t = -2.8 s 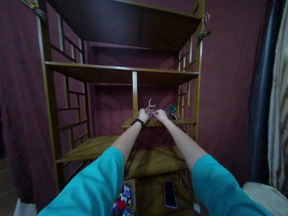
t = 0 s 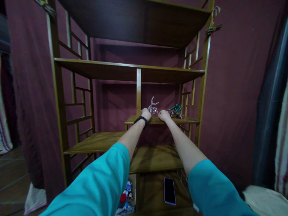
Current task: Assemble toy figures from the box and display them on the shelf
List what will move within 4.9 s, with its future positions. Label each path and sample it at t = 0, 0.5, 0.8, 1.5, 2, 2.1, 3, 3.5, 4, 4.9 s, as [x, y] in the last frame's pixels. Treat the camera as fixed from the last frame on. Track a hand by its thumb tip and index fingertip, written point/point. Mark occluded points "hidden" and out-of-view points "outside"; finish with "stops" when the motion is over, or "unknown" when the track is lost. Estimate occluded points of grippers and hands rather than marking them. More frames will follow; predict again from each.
right hand: [159, 116]/[159, 116] [159, 115]/[158, 115] [158, 116]/[158, 116] [158, 116]/[158, 116] [158, 116]/[158, 116] [158, 115]/[158, 115] [158, 114]/[157, 115] [158, 114]/[158, 115] [158, 116]/[158, 115] [187, 116]/[186, 113]

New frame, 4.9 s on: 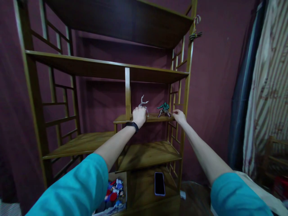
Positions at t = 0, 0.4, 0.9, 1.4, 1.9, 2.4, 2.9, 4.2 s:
left hand: [144, 113]/[144, 112] [162, 115]/[158, 114] [159, 114]/[158, 113] [160, 114]/[160, 114] [161, 114]/[160, 114] [160, 113]/[160, 114] [158, 121]/[158, 121] [122, 179]/[128, 176]
right hand: [174, 114]/[173, 111] [168, 115]/[169, 115] [167, 115]/[169, 114] [166, 115]/[169, 114] [166, 115]/[169, 114] [166, 114]/[169, 115] [167, 112]/[164, 110] [166, 115]/[166, 114]

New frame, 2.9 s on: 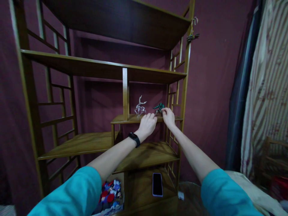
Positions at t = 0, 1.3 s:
left hand: [155, 121]/[156, 122] [118, 180]/[125, 177]

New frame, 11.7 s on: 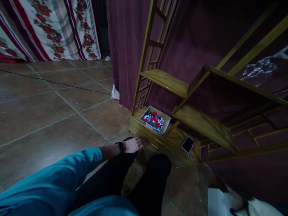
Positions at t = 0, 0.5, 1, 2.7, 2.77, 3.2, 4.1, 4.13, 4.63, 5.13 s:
left hand: [141, 147]/[140, 149] [141, 147]/[141, 149] [139, 143]/[138, 145] [151, 114]/[152, 114] [151, 114]/[152, 114] [151, 115]/[152, 115] [149, 116]/[150, 115] [149, 115]/[149, 115] [146, 116]/[148, 115] [146, 115]/[147, 115]

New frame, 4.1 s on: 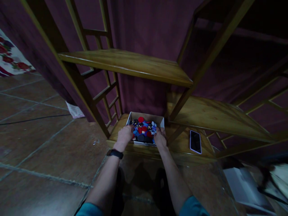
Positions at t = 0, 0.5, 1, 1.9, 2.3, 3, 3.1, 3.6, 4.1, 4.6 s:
small blue and white toy figure: hidden hidden hidden [155, 141] [155, 141] hidden hidden hidden [154, 140] [153, 134]
left hand: [133, 130]/[134, 128] [130, 131]/[132, 129] [129, 130]/[132, 128] [136, 135]/[137, 134] [136, 134]/[135, 131] [138, 130]/[137, 127] [137, 129]/[136, 127] [133, 127]/[134, 126] [132, 129]/[132, 125] [133, 130]/[133, 126]
right hand: [157, 133]/[156, 128] [151, 136]/[149, 131] [143, 139]/[141, 134] [159, 131]/[156, 127] [157, 130]/[154, 129] [156, 137]/[154, 138] [155, 139]/[154, 139] [154, 140]/[154, 137] [156, 141]/[154, 137] [154, 133]/[153, 130]

